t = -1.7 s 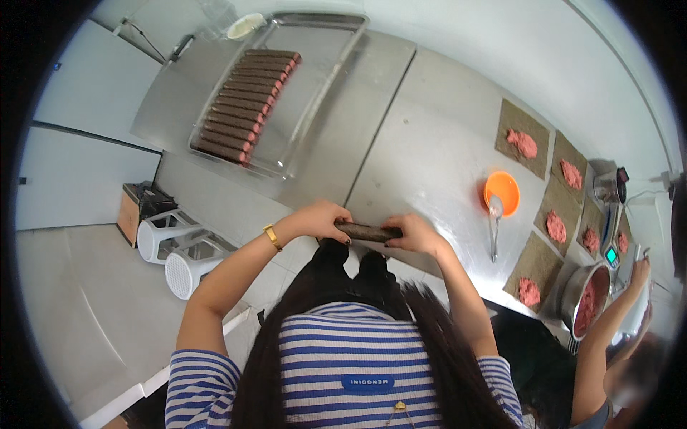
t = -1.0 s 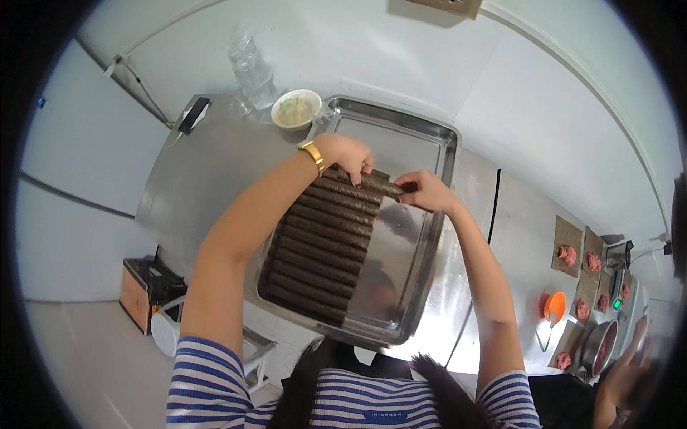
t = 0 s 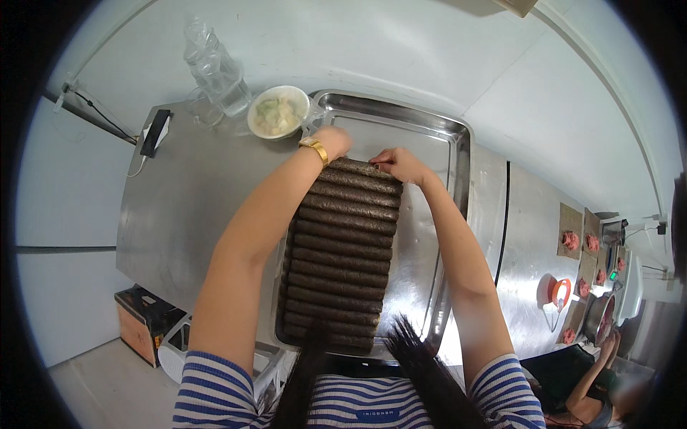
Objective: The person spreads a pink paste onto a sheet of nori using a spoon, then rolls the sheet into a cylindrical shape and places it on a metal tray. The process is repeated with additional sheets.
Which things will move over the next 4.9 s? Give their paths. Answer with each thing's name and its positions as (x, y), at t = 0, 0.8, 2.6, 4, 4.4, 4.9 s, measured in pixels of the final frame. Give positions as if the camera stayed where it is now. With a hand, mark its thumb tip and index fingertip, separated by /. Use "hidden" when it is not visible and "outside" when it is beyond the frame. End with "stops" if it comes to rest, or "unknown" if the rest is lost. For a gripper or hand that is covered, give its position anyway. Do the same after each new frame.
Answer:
left hand: (333, 153)/(332, 151) (326, 148)/(325, 149) (265, 298)/(256, 289) unknown
right hand: (377, 169)/(369, 162) (385, 166)/(378, 159) (364, 302)/(358, 292) (385, 226)/(383, 212) (390, 205)/(389, 191) (392, 193)/(393, 181)

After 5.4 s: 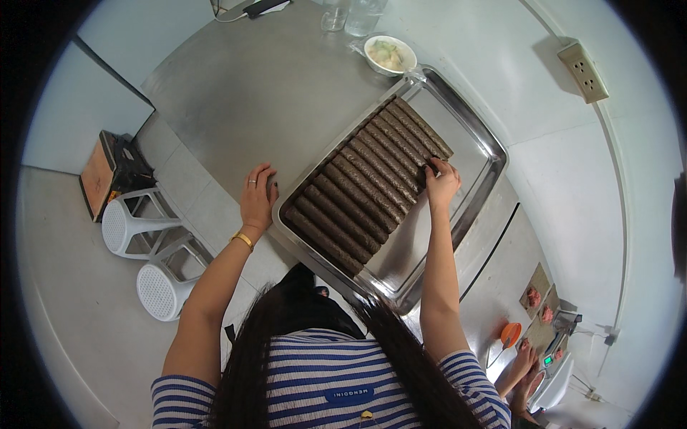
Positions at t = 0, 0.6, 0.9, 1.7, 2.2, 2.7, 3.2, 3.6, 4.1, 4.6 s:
metal spoon: (499, 354) (499, 354) (499, 354) (499, 354) (499, 354) (497, 335) (475, 338) (468, 341) (468, 346) (467, 336)
nori sheet with pink paste: (471, 335) (471, 335) (471, 335) (471, 335) (471, 335) (471, 335) (466, 333) (467, 330) (461, 332) (456, 323)
left hand: (273, 185)/(272, 171) (272, 185)/(272, 172) (273, 186)/(272, 172) (254, 174)/(253, 158) (414, 340)/(418, 332) (421, 333)/(419, 321) (427, 326)/(424, 320) (435, 312)/(433, 309) (443, 294)/(438, 288) (444, 295)/(440, 290)
right hand: (427, 169)/(432, 160) (433, 149)/(443, 138) (432, 152)/(444, 140) (427, 348)/(435, 340) (469, 363)/(479, 359) (486, 342)/(501, 339) (469, 346)/(471, 339) (464, 343)/(459, 340) (463, 350)/(465, 342) (463, 336)/(458, 337)

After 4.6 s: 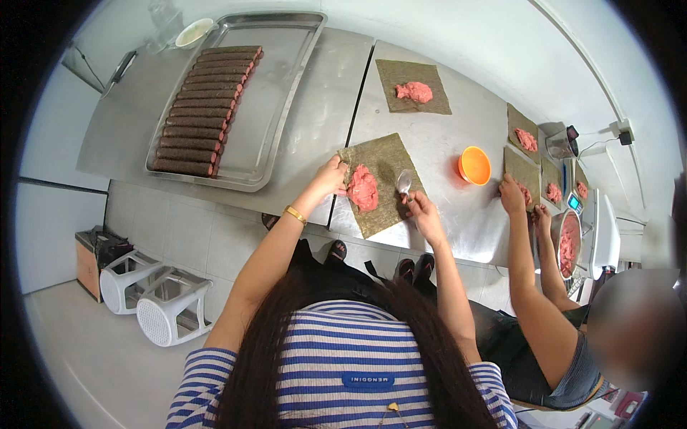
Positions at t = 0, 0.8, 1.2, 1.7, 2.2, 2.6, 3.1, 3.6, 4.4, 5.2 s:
metal spoon: (405, 191) (361, 191) (377, 189) (387, 177) (388, 181) (392, 167) (406, 154) (388, 196) (388, 209) (386, 192)
nori sheet with pink paste: (381, 183) (392, 191) stops
left hand: (346, 162)/(346, 163) (358, 238)/(362, 224) (362, 239)/(364, 226) (362, 239)/(364, 226) (359, 237)/(362, 223) (361, 240)/(361, 225) (360, 240)/(360, 226) (349, 202)/(351, 184) stops
right hand: (408, 199)/(403, 202) (378, 214)/(379, 206) (387, 207)/(390, 200) (400, 186)/(398, 185) (405, 195)/(399, 184) (401, 177)/(403, 178) (416, 164)/(414, 160) (404, 210)/(400, 204) (402, 225)/(401, 217) (399, 204)/(399, 200)

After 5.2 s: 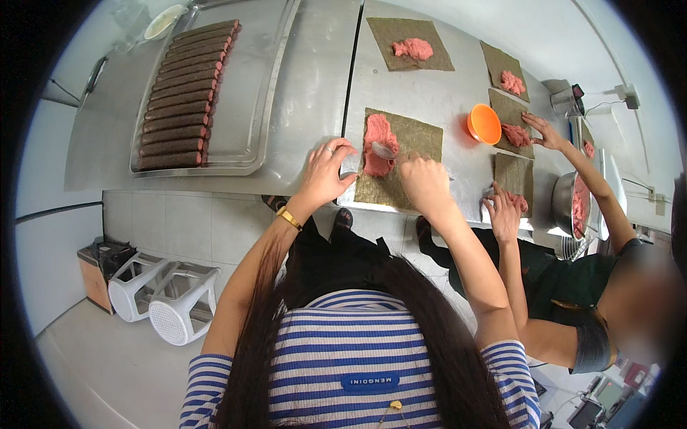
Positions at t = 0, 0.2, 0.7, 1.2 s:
metal spoon: (395, 158) (392, 166) (389, 185) (383, 196)
right hand: (409, 169)/(408, 165) (403, 180)/(405, 177) (399, 198)/(401, 194) (393, 215)/(395, 206)

